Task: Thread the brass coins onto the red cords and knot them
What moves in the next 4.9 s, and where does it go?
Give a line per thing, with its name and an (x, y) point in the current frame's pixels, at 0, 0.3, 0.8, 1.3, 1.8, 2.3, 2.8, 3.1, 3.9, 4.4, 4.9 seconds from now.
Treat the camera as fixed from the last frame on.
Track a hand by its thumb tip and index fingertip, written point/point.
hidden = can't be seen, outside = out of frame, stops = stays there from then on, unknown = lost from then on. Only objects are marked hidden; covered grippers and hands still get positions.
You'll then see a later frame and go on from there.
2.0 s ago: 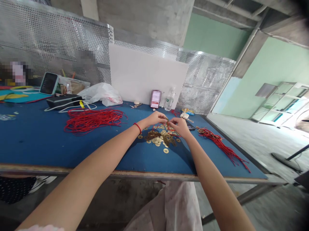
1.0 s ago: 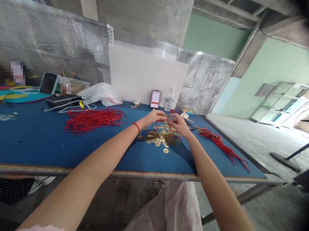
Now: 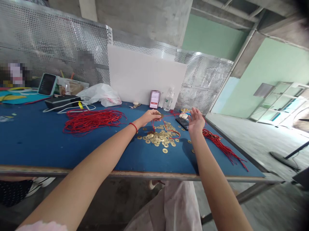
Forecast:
red cord strung with brass coins: (163, 121) (164, 121) (164, 122) (166, 124) (166, 124) (166, 124) (166, 125) (166, 125) (159, 119) (160, 120) (157, 120)
left hand: (163, 117)/(160, 116) (163, 118)/(161, 118) (164, 119)/(161, 120) (167, 121)/(165, 121) (167, 122)/(166, 122) (167, 122)/(165, 122) (166, 122)/(165, 123) (166, 125)/(164, 126) (157, 115)/(156, 116) (163, 114)/(162, 115) (159, 111)/(158, 112)
right hand: (199, 113)/(195, 109) (207, 115)/(202, 113) (192, 110)/(188, 108) (170, 120)/(166, 120) (169, 122)/(166, 123) (169, 122)/(166, 124) (167, 123)/(166, 125) (167, 124)/(167, 126) (198, 119)/(199, 119) (166, 124)/(164, 122) (192, 112)/(187, 105)

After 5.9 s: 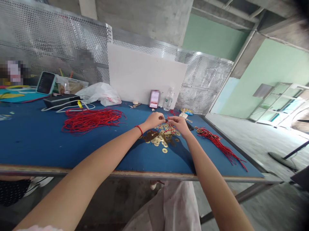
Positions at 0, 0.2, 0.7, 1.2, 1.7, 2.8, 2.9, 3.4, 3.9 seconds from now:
left hand: (165, 121)/(164, 122) (165, 120)/(163, 122) (165, 120)/(164, 122) (166, 121)/(165, 123) (168, 122)/(167, 123) (171, 123)/(169, 124) (170, 124)/(168, 125) (162, 122)/(161, 122) (166, 121)/(164, 122)
right hand: (168, 121)/(167, 119) (167, 121)/(166, 118) (167, 124)/(167, 118) (167, 125)/(166, 119) (169, 124)/(169, 122) (175, 118)/(179, 121) (180, 115)/(184, 119) (206, 120)/(207, 120) (165, 121)/(167, 125)

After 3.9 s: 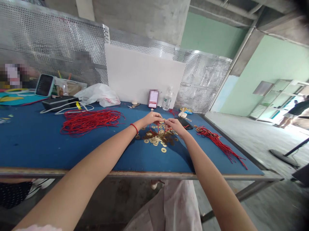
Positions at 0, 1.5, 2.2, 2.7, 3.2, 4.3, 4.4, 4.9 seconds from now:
red cord strung with brass coins: (162, 124) (169, 127) (162, 128) stops
brass coin: hidden hidden (169, 129) (164, 128) (165, 127) stops
left hand: (165, 121)/(163, 122) (170, 126)/(170, 126) (162, 126)/(163, 126) (163, 126)/(164, 127) (165, 128)/(164, 128) stops
right hand: (164, 120)/(166, 125) (171, 128)/(171, 126) (172, 131)/(169, 130) (165, 132)/(165, 131) (166, 132)/(168, 131) (167, 125)/(169, 124) stops

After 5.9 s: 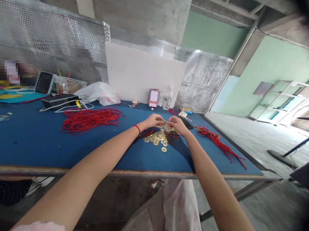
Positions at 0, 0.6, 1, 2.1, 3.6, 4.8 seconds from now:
right hand: (168, 124)/(169, 122) (191, 112)/(188, 109) (202, 112)/(197, 111) (170, 122)/(168, 122) (168, 125)/(166, 125) (169, 125)/(166, 125)

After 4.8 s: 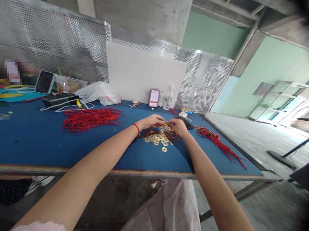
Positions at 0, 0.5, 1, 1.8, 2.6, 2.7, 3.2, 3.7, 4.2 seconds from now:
red cord strung with brass coins: (165, 126) (165, 126) (165, 126) (165, 126) (164, 125) (165, 125) (166, 125) (157, 119) (155, 116)
brass coin: (166, 122) (166, 122) (166, 122) (165, 121) (164, 120) (165, 120) (166, 122) (156, 117) (154, 113)
left hand: (166, 124)/(165, 124) (167, 124)/(166, 124) (167, 124)/(165, 124) (166, 123)/(165, 124) (166, 122)/(164, 123) (166, 122)/(164, 123) (167, 125)/(166, 126) (157, 117)/(156, 117) (153, 114)/(153, 115)
right hand: (169, 125)/(166, 125) (169, 124)/(167, 124) (168, 124)/(166, 125) (169, 125)/(167, 125) (166, 125)/(165, 122) (166, 125)/(165, 122) (169, 123)/(169, 125) (196, 117)/(195, 119) (181, 118)/(181, 119)

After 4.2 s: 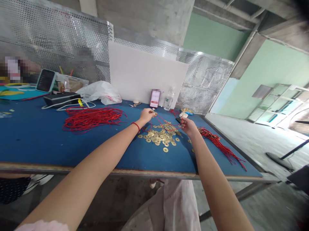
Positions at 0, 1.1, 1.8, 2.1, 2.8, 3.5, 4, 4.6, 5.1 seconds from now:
red cord strung with brass coins: (156, 117) (153, 114) (159, 119) (167, 122) (169, 122) stops
brass coin: (155, 114) (149, 112) (158, 113) (166, 118) (170, 119) stops
left hand: (154, 114)/(155, 115) (149, 112)/(149, 113) (155, 114)/(156, 114) (165, 118)/(165, 118) (168, 119)/(169, 121) stops
right hand: (182, 119)/(182, 120) (187, 114)/(189, 115) (185, 112)/(184, 113) (172, 118)/(173, 114) (171, 124)/(170, 119) (171, 124)/(171, 120) (172, 124)/(170, 120) (173, 121)/(172, 116) (173, 122)/(171, 117)

